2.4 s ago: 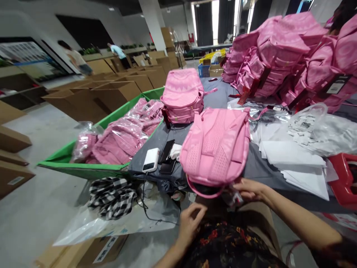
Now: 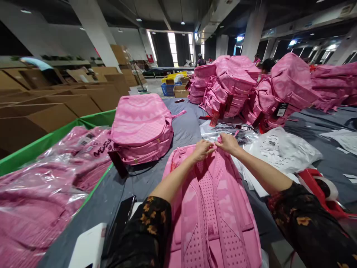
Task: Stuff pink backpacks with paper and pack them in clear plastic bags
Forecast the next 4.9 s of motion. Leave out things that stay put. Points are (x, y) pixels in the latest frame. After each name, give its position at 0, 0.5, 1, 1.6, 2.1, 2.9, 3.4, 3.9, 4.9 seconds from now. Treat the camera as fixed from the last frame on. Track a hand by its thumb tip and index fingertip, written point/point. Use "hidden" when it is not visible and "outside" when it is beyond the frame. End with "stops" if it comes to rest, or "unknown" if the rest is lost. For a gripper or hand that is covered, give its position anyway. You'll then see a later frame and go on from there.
pink backpack: (211, 208) (210, 203) (208, 212) (206, 205) (209, 220) (211, 204) (211, 202) (210, 199) (202, 194)
right hand: (216, 141)/(219, 140) (228, 143)/(232, 142) (202, 150)/(205, 147) (204, 153)/(202, 148) (207, 162)/(204, 162) (209, 148)/(203, 145) (198, 150)/(196, 146) (189, 154)/(185, 150) (196, 182)/(195, 175)

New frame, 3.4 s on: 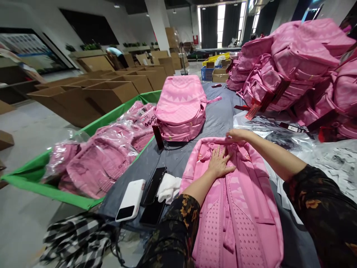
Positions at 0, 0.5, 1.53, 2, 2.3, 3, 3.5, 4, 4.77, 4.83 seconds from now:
pink backpack: (231, 201) (231, 198) (223, 189) (224, 180) (224, 182) (227, 209) (228, 218) (231, 212) stops
clear plastic bag: hidden hidden hidden hidden hidden hidden hidden (268, 142) (272, 138) (269, 129)
left hand: (235, 167)/(232, 151) (236, 168)/(231, 150) (219, 149)/(222, 148) (238, 227)/(230, 227) (234, 211)/(232, 207) (233, 218)/(232, 193) (238, 185)/(236, 167) (237, 187)/(236, 170) stops
right hand: (228, 142)/(226, 138) (218, 144)/(214, 139) (219, 176)/(219, 167) (225, 164)/(221, 160) (224, 244)/(221, 238) (223, 231)/(219, 224) (242, 160)/(238, 157) (260, 157)/(270, 162) (283, 111)/(286, 117) (285, 104)/(287, 111)

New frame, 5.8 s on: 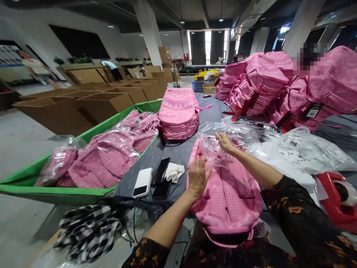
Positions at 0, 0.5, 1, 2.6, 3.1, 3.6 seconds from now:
pink backpack: (224, 186) (224, 186) (224, 186) (215, 194) (222, 197) (218, 186)
clear plastic bag: (229, 149) (219, 145) (218, 130) (214, 160) (223, 189) (219, 187)
left hand: (208, 163)/(206, 159) (180, 155)/(183, 151) (185, 126)/(189, 129) (168, 179)/(169, 184) (183, 228)/(181, 225) unknown
right hand: (215, 133)/(215, 138) (251, 149)/(246, 149) (248, 126)/(251, 131) (256, 178)/(251, 171) (270, 222)/(270, 221) (256, 216)/(263, 224)

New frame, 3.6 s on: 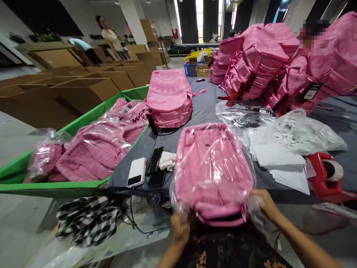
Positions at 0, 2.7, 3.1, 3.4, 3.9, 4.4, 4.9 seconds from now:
pink backpack: (213, 171) (209, 140) stops
clear plastic bag: (214, 173) (223, 143) (213, 146) (213, 149) (211, 155) (215, 152) (214, 153)
right hand: (249, 196)/(256, 203) (264, 158)/(256, 154) (268, 175)/(268, 177) (263, 185)/(267, 192) (270, 191)/(274, 196) (264, 179)/(267, 185) (266, 176)/(267, 178)

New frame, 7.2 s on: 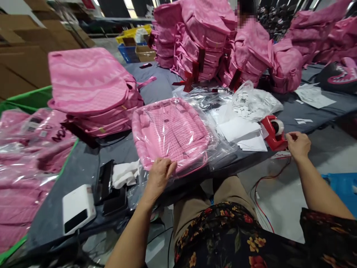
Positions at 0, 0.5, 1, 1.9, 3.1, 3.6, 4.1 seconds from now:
left hand: (175, 163)/(171, 170) (175, 162)/(170, 170) (175, 160)/(171, 168) (175, 161)/(172, 169) (156, 167)/(156, 166) (157, 166)/(157, 162) (158, 164)/(159, 161)

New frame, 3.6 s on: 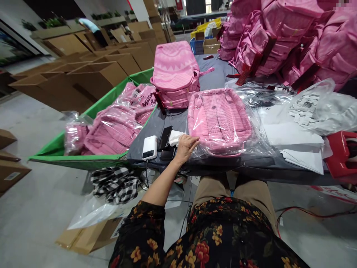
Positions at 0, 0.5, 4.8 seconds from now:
pink backpack: (175, 67) (175, 67) (227, 133)
left hand: (199, 141)/(199, 139) (200, 141)/(201, 139) (205, 156)/(218, 147)

